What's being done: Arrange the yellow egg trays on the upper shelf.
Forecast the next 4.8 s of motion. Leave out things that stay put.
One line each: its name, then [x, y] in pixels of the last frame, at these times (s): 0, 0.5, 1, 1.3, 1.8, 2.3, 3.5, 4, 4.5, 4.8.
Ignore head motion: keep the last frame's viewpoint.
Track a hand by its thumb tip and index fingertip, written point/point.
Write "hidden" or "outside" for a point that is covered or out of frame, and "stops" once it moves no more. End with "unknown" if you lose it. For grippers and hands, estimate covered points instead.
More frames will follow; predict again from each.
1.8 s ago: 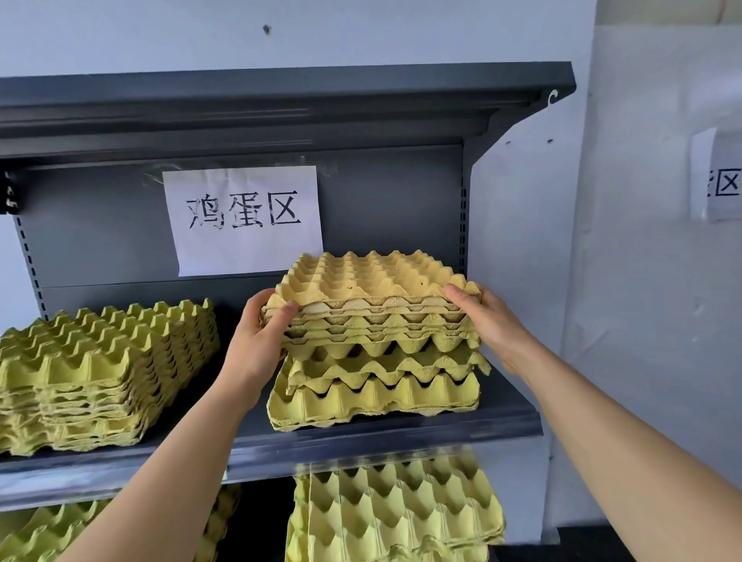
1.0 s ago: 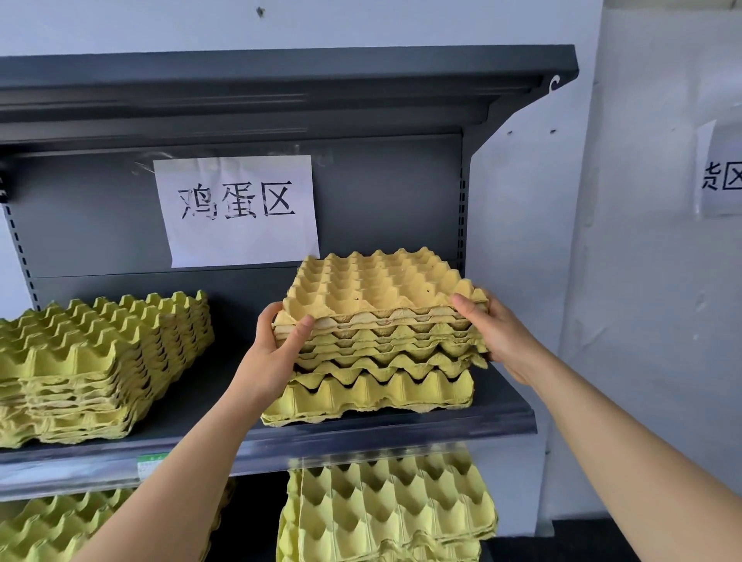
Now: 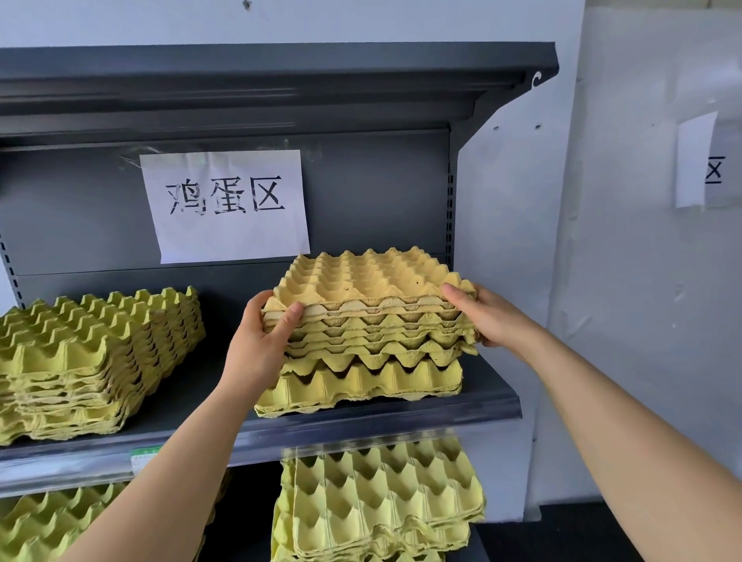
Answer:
stack of egg trays with orange-yellow top: [366, 301] [370, 294] [368, 304] [367, 302] [348, 287] [353, 295] [384, 309] [413, 306] [397, 314] [386, 319]
left hand: [300, 301]/[277, 288] [322, 300]/[275, 276] [316, 327]/[271, 301] [303, 300]/[274, 300] [282, 291]/[266, 285] [281, 299]/[274, 295] [457, 320]/[376, 290] [434, 306]/[352, 291] [342, 289]/[304, 286] [346, 318]/[296, 284]
right hand: [440, 281]/[446, 282] [454, 308]/[462, 298] [470, 346]/[468, 313] [451, 278]/[447, 295] [437, 264]/[431, 274] [437, 273]/[433, 285] [435, 270]/[428, 276] [461, 279]/[463, 266] [431, 321]/[469, 285] [442, 315]/[501, 277]

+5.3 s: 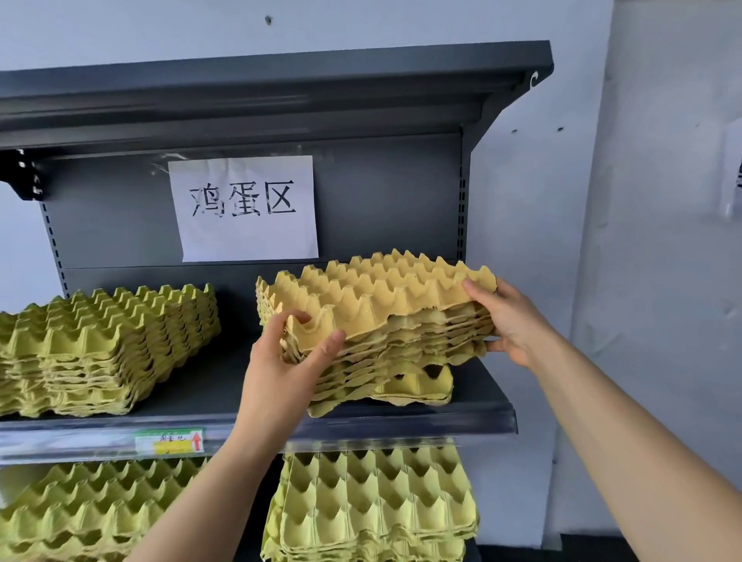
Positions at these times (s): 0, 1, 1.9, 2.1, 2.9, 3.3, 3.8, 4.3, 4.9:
left hand: [345, 335]/[316, 315] [279, 320]/[275, 308] [302, 315]/[278, 289] [305, 316]/[280, 290] [297, 336]/[271, 312] [297, 336]/[271, 312] [295, 342]/[273, 316] [286, 342]/[267, 309] [277, 325]/[264, 295]
right hand: [460, 278]/[462, 280] [424, 320]/[447, 310] [444, 365]/[454, 303] [448, 365]/[454, 314] [457, 369]/[454, 350] [450, 362]/[451, 359] [465, 360]/[463, 360] [437, 312]/[443, 298] [434, 297]/[448, 285]

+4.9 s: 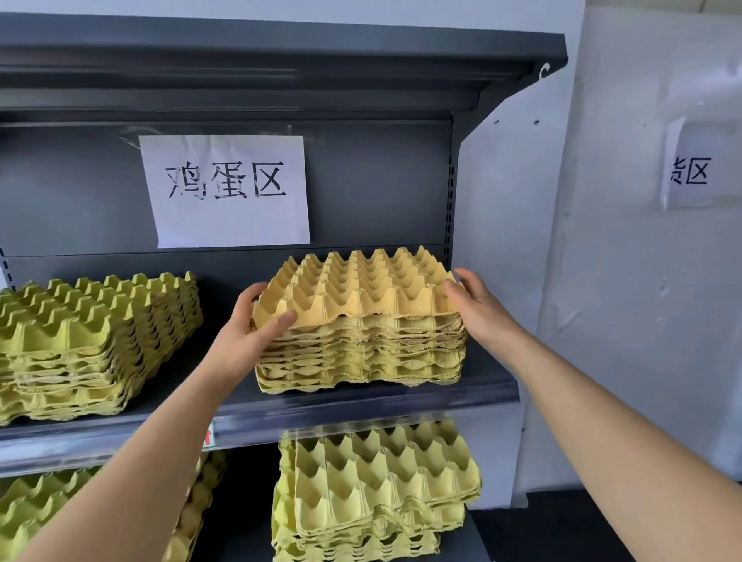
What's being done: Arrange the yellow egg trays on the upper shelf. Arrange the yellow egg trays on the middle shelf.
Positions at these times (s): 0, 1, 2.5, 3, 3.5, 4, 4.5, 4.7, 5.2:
stack of egg trays with orange-yellow top: [359, 311] [357, 338] [359, 314] [400, 293] stops
stack of yellow-green and tan egg trays: [46, 504] [46, 504] [46, 504] [46, 504] outside outside outside outside outside
left hand: [295, 309]/[270, 280] [338, 272]/[312, 271] [311, 359]/[275, 320] outside outside outside outside outside outside
right hand: [444, 278]/[452, 267] [386, 273]/[403, 276] [419, 356]/[420, 301] [286, 541]/[287, 495] [138, 532]/[182, 492] [149, 496]/[174, 465] [156, 497]/[183, 465] [154, 496]/[182, 465] [154, 494]/[178, 457]

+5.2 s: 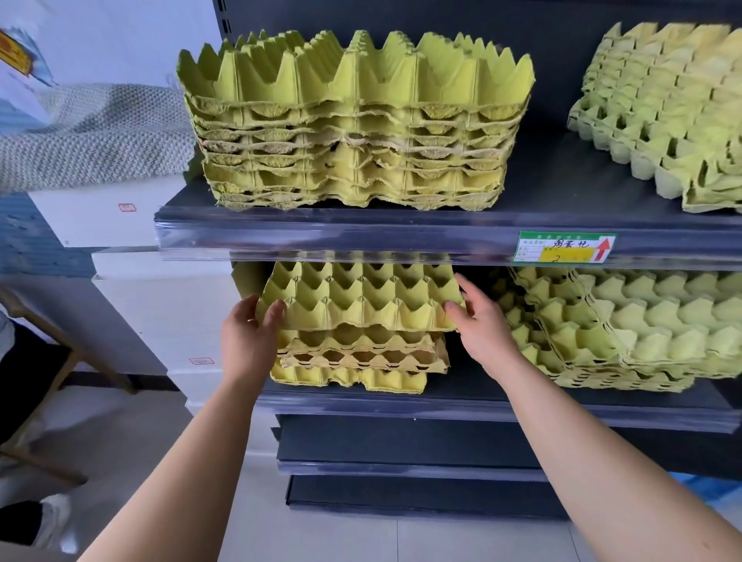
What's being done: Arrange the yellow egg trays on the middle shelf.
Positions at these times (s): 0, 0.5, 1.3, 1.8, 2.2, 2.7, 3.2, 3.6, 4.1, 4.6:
stack of yellow-green and tan egg trays: [362, 306] [353, 309] [366, 310] [380, 303] [384, 314] [377, 310] [360, 312] [358, 307] [355, 305] [369, 309]
left hand: [277, 299]/[261, 297] [300, 318]/[271, 308] [312, 319]/[282, 296] [327, 316]/[300, 290] [332, 335]/[310, 320] [327, 331]/[305, 318] [313, 340]/[291, 328] [306, 327]/[285, 321] [302, 324]/[278, 326] [370, 324]/[322, 333]
right hand: [448, 302]/[456, 271] [436, 306]/[444, 280] [446, 311]/[456, 290] [467, 311]/[479, 287] [461, 328]/[473, 307] [453, 327]/[465, 297] [436, 331]/[446, 302] [442, 315]/[453, 292] [438, 314]/[449, 284] [442, 336]/[465, 300]

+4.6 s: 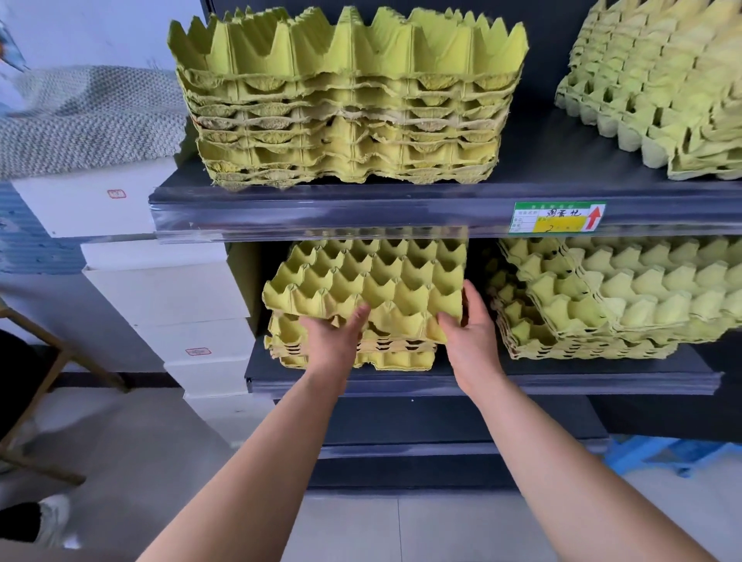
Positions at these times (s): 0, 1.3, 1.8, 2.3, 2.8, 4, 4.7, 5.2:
stack of yellow-green and tan egg trays: [369, 287] [356, 298] [356, 302] [355, 303] [360, 296] [366, 311] [355, 295] [358, 304]
left hand: [369, 303]/[321, 316] [301, 302]/[295, 296] [309, 318]/[294, 303] [318, 332]/[291, 318] [313, 326]/[287, 305] [317, 340]/[314, 321] [285, 314]/[291, 308] [289, 317]/[292, 307]
right hand: [440, 312]/[460, 277] [422, 313]/[446, 301] [418, 324]/[429, 333] [423, 317]/[421, 321] [433, 327]/[432, 313] [439, 287]/[472, 288] [433, 323]/[436, 316] [419, 352]/[430, 354]

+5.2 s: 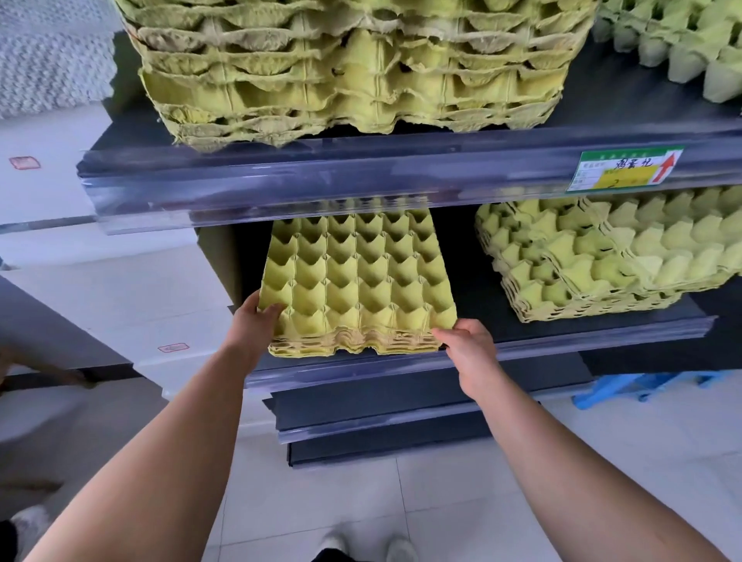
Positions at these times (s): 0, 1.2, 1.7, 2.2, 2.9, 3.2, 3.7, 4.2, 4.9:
stack of pale yellow egg trays: [667, 241] [667, 241] [667, 241] [682, 234] [667, 225] [680, 224] [694, 223] [685, 233] [702, 235]
left hand: [280, 302]/[282, 290] [349, 306]/[321, 281] [635, 306]/[594, 281] [684, 245]/[624, 248] [633, 244]/[600, 227] [662, 235]/[655, 226] [673, 235]/[667, 225] [664, 242]/[654, 225] outside/[649, 245]
right hand: [432, 328]/[444, 329] [480, 309]/[480, 293] outside/[729, 301] outside outside outside outside outside outside

